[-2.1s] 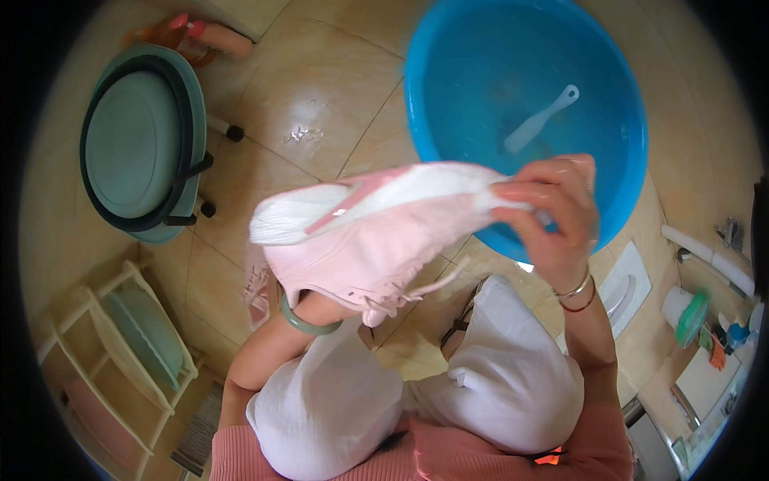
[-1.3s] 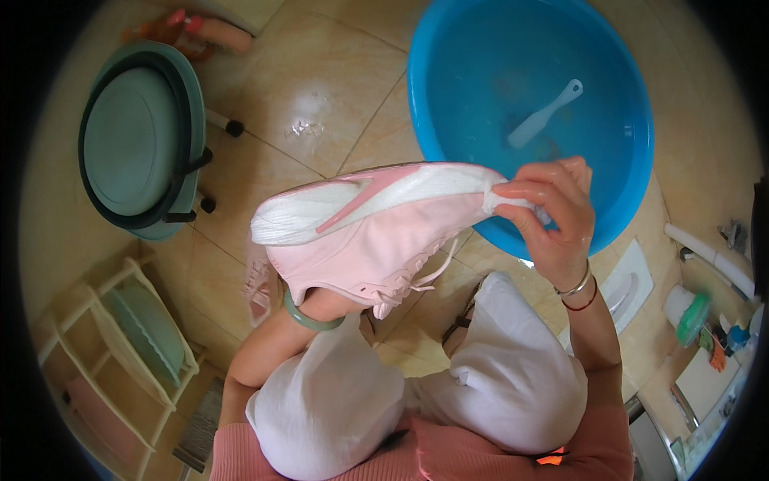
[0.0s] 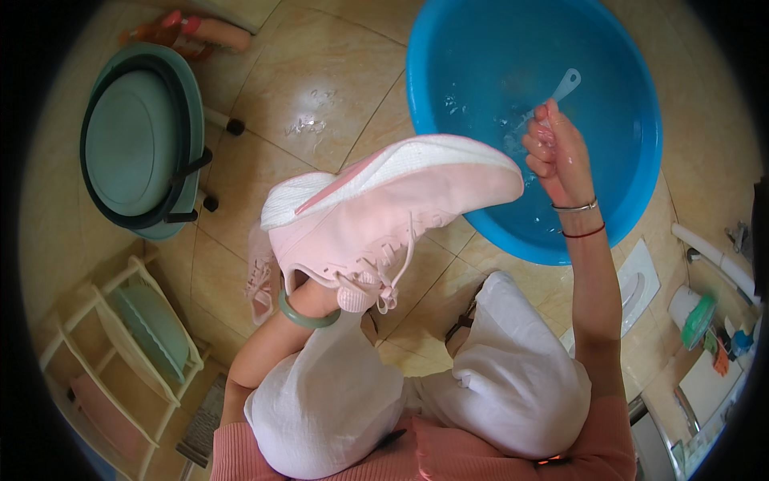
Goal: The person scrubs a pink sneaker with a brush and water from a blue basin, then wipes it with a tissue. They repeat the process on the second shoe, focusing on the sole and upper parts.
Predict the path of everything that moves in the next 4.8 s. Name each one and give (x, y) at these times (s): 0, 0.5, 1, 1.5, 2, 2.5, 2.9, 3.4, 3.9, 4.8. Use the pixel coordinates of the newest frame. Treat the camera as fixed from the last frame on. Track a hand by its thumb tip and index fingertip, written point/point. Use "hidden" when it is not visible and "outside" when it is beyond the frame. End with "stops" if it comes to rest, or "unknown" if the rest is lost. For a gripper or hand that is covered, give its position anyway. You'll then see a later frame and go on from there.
pink sneaker: (379, 214) (387, 211) (404, 210) (397, 212) (383, 215) (370, 249) (370, 241) (384, 174) (409, 160) (372, 129)
white tissue: (520, 141) (545, 140) (548, 144) (503, 155) (530, 173) (420, 189) (473, 173) (503, 120) (498, 96) (503, 122)
left hand: (379, 234)/(387, 194) (377, 222)/(384, 184) (380, 222)/(393, 192) (374, 219)/(390, 189) (355, 203)/(375, 174) (375, 222)/(397, 189) (359, 218)/(385, 185) (318, 177)/(357, 153) (337, 174)/(386, 150) (316, 139)/(353, 119)
right hand: (552, 102)/(540, 117) (548, 111)/(538, 126) (555, 140)/(540, 116) (497, 163)/(496, 145) (525, 177)/(522, 150) (442, 189)/(421, 178) (487, 199)/(481, 184) (508, 124)/(508, 118) (514, 95)/(510, 83) (508, 137)/(507, 135)

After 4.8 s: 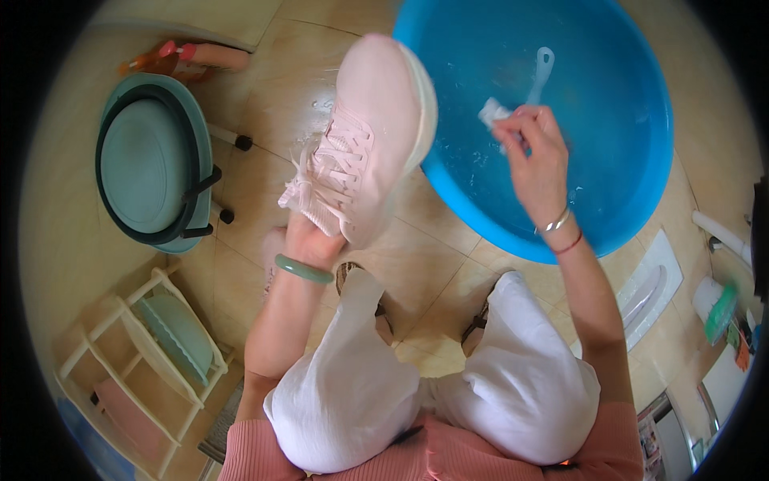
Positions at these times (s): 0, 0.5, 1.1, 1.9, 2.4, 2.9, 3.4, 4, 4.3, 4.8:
pink sneaker: (363, 138) (328, 171) (327, 164) (405, 200) (403, 192) (421, 211) (391, 231) (406, 229) (388, 207) (414, 205)
white tissue: (496, 118) (494, 128) (516, 132) (521, 149) (481, 222) (432, 124) (463, 164) (449, 159) (483, 218) (460, 131)
left hand: (309, 153)/(343, 131) (305, 178)/(316, 170) (294, 184)/(307, 174) (412, 248)/(415, 222) (415, 248)/(419, 213) (432, 268)/(445, 242) (358, 211)/(398, 196) (420, 251)/(431, 216) (415, 207)/(430, 193) (465, 220)/(467, 213)
right hand: (504, 133)/(502, 131) (505, 117)/(503, 113) (523, 101)/(506, 105) (520, 115)/(509, 136) (477, 235)/(477, 207) (417, 141)/(431, 117) (467, 164)/(461, 122) (449, 173)/(452, 143) (470, 227)/(492, 197) (456, 122)/(462, 117)

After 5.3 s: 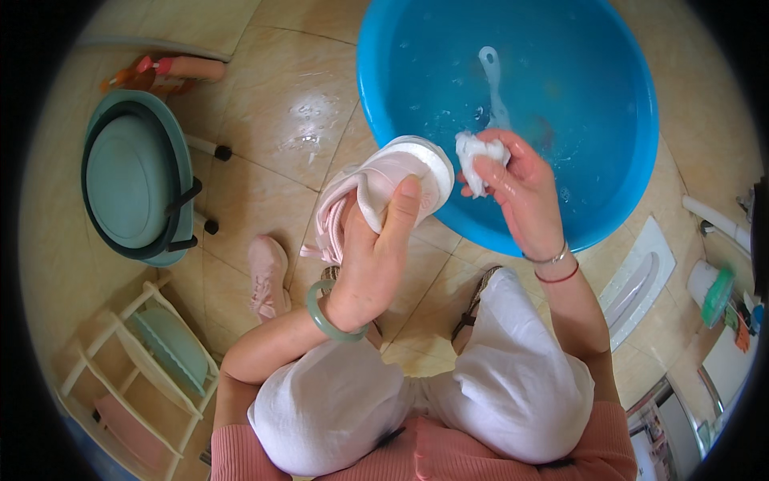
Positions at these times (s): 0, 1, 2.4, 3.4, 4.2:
pink sneaker: (382, 190) (383, 197) (372, 193) (383, 190) (397, 197)
white tissue: (478, 158) (463, 134) (494, 199) (460, 128) (472, 130)
left hand: (414, 179)/(429, 179) (446, 248)/(438, 228) (453, 251)/(441, 240) (360, 130)/(404, 150) (372, 102)/(399, 112)
right hand: (479, 162)/(470, 141) (463, 138)/(462, 127) (473, 211)/(475, 196) (460, 117)/(452, 115) (455, 133)/(464, 121)

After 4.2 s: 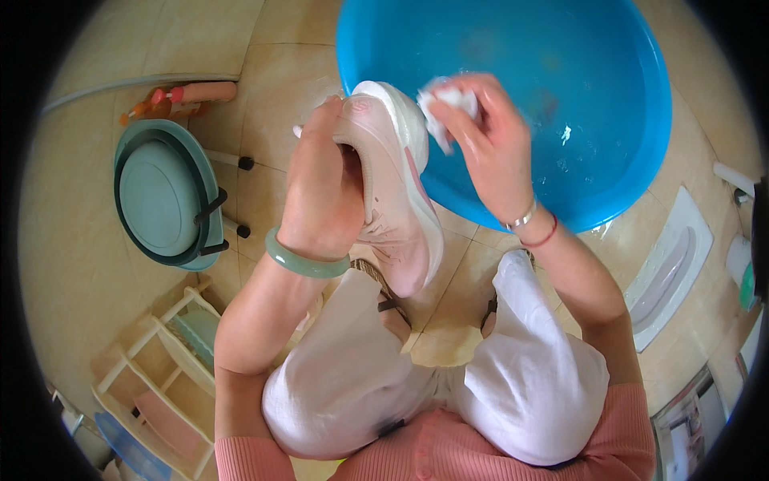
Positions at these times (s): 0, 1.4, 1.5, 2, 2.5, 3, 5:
pink sneaker: (390, 186) (308, 162) (284, 165) (285, 153) stops
pink sneaker: (308, 319) (308, 319) (308, 319) (308, 319) (308, 319) (252, 304) (382, 154)
white tissue: (447, 111) (468, 151) (471, 143) (473, 136) (469, 118) (493, 144) (421, 125)
left hand: (342, 102)/(373, 106) (241, 129)/(295, 117) (253, 149)/(288, 139) (301, 205)/(292, 193) (309, 316)/(310, 318) (303, 287)/(302, 286) (405, 197)/(408, 152)
right hand: (430, 116)/(438, 103) (468, 137)/(465, 130) (472, 127)/(468, 121) (469, 126)/(470, 108) (470, 135)/(462, 102) (467, 119)/(473, 114) (421, 137)/(430, 117)

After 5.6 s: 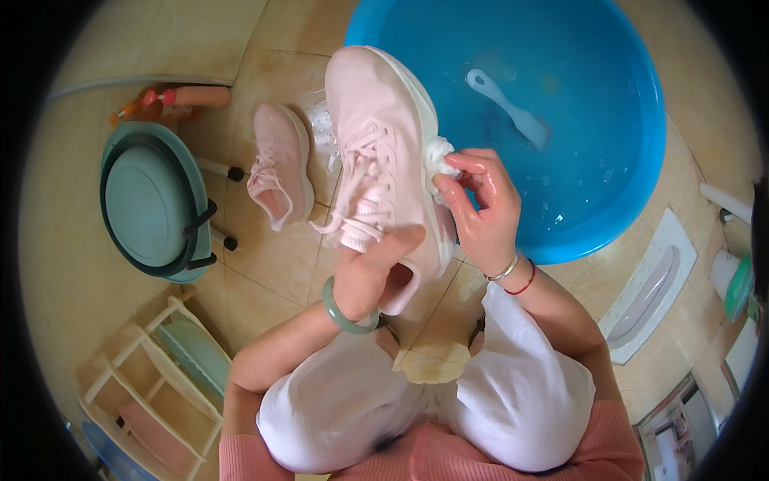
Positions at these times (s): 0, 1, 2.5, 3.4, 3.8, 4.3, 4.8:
pink sneaker: (384, 178) (385, 177) (416, 198) (409, 199) (419, 201) (426, 212) (419, 209)
white tissue: (441, 159) (462, 110) (503, 155) (503, 168) (494, 161) (507, 163) (513, 128)
left hand: (413, 227)/(409, 182) (384, 252)/(387, 194) (333, 200)/(358, 187) (335, 197)/(355, 184) (351, 194)/(368, 186) (366, 206)/(377, 198) (347, 199)/(366, 192)
right hand: (434, 169)/(446, 155) (463, 99)/(457, 84) (514, 143)/(496, 144) (511, 162)/(498, 148) (495, 151)/(493, 150) (508, 165)/(510, 151) (511, 113)/(502, 115)

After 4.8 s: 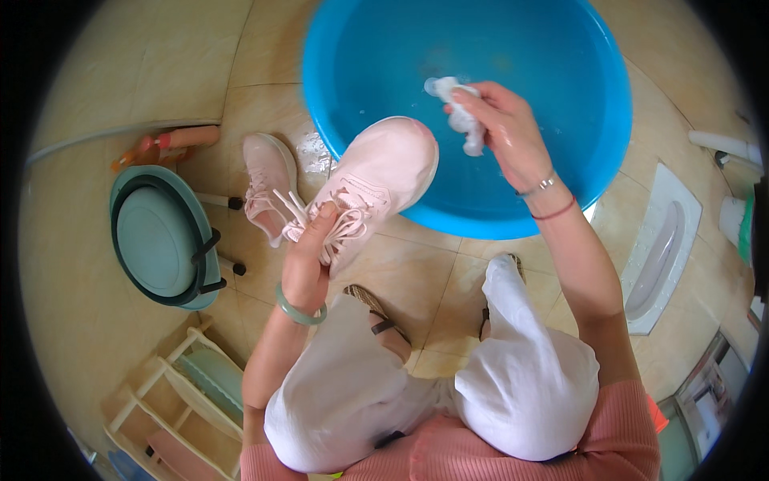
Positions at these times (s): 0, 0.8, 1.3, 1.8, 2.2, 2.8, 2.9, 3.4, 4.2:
white tissue: (461, 112) (435, 156) (418, 107) (434, 138) (421, 159) (408, 109) (407, 101) (416, 109) (471, 143)
right hand: (454, 98)/(450, 102) (425, 150)/(434, 148) (415, 108)/(426, 101) (430, 138)/(434, 133) (420, 150)/(426, 147) (402, 114)/(417, 109) (401, 108)/(417, 106) (404, 117)/(421, 117) (460, 110)/(442, 120)

